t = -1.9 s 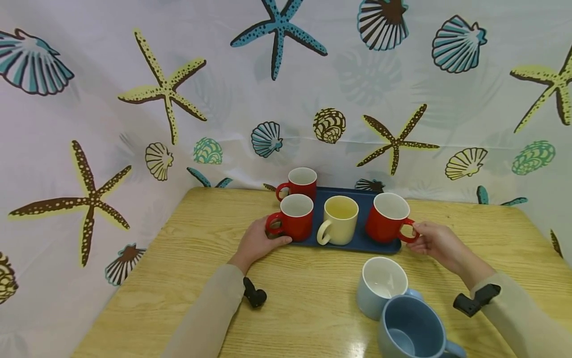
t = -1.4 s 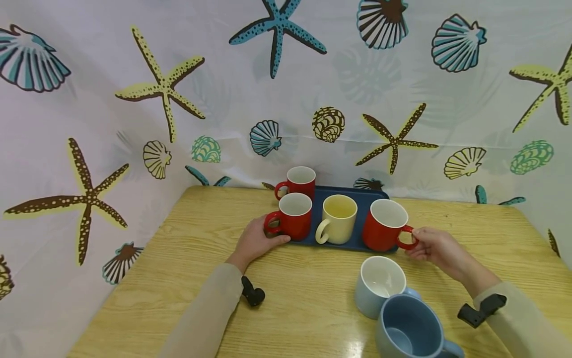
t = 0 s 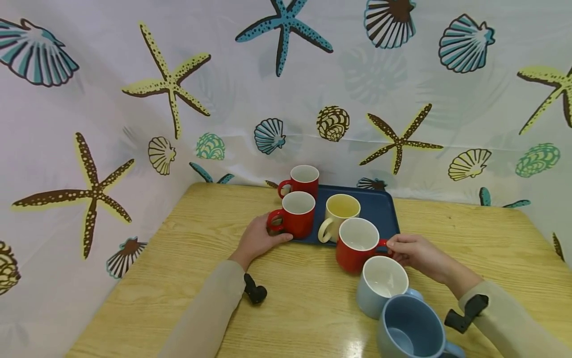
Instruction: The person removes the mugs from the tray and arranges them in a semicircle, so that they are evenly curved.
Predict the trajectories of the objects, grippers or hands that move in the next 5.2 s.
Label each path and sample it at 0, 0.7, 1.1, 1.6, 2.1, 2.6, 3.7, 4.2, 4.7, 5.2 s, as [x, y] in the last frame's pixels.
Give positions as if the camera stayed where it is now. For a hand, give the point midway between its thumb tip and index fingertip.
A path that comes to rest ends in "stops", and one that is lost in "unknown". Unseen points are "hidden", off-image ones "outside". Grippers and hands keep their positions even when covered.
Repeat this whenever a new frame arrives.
red mug with white interior: [357, 246] [351, 254] [349, 259] stops
right hand: [362, 242] [356, 246] [355, 248] [354, 249] [355, 248] [363, 247] [374, 230] stops

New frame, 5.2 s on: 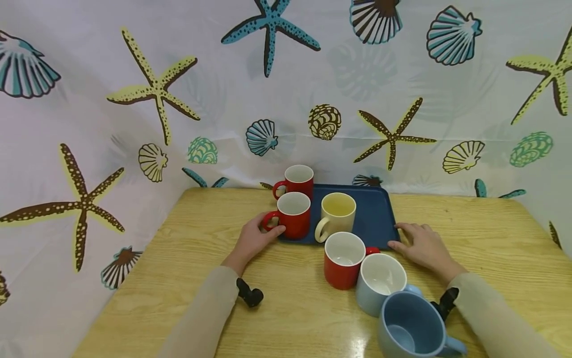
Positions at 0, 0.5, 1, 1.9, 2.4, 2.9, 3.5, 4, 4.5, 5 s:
red mug with white interior: [293, 215] [293, 215] [293, 215] [294, 215] [293, 215] [291, 218] [287, 228] [290, 244] [299, 253] [304, 256]
left hand: [267, 216] [262, 210] [261, 212] [262, 211] [261, 212] [256, 217] [251, 228] [252, 240] [260, 247] [263, 250]

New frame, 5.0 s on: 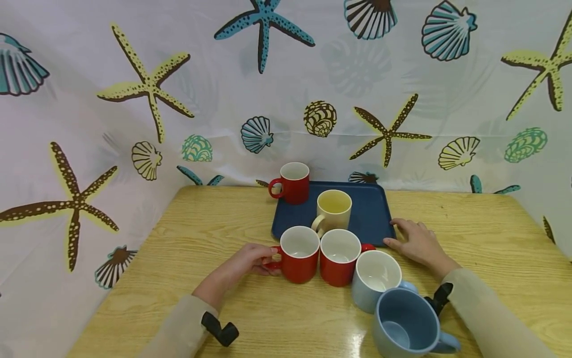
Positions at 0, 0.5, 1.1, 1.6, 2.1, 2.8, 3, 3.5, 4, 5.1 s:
pale yellow mug: [334, 214] [334, 214] [334, 214] [334, 214] [334, 214] [334, 214] [334, 214] [331, 213] [327, 213] [311, 205]
left hand: [258, 248] [259, 249] [263, 245] [268, 227] [286, 215] [298, 218] [302, 217] [297, 213] [291, 211] [275, 205]

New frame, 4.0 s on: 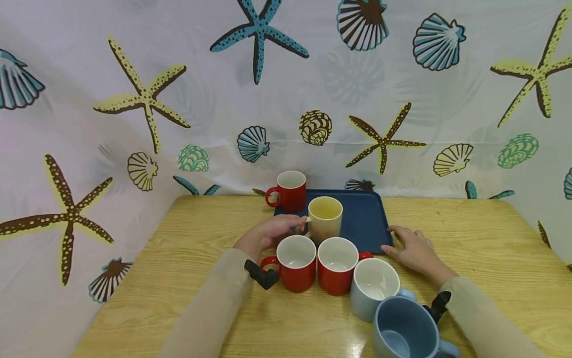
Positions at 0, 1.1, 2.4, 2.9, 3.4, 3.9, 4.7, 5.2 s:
pale yellow mug: [324, 220] [308, 212] [286, 216] [273, 220] [264, 229] [249, 238] [234, 262] [239, 280]
left hand: [288, 219] [272, 213] [255, 218] [242, 224] [232, 233] [217, 242] [205, 263] [203, 281]

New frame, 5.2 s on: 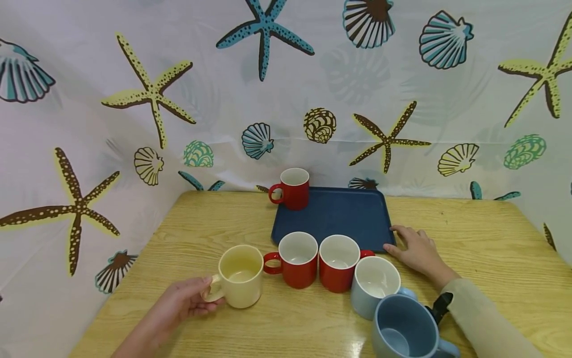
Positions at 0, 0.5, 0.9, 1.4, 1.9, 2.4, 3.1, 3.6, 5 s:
pale yellow mug: [241, 275] [254, 285] [264, 286] stops
left hand: [207, 275] [219, 281] [226, 282] [231, 279] [229, 281] [226, 277] [234, 239] [240, 226] [258, 193]

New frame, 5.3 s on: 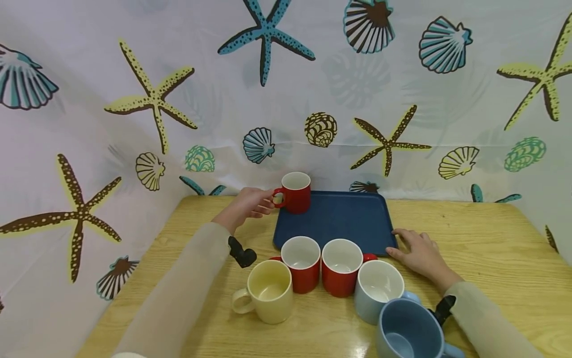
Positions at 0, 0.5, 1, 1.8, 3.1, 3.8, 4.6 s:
red mug with white interior: [297, 193] [297, 193] [297, 193] [296, 192] [296, 197] [290, 198] [285, 204]

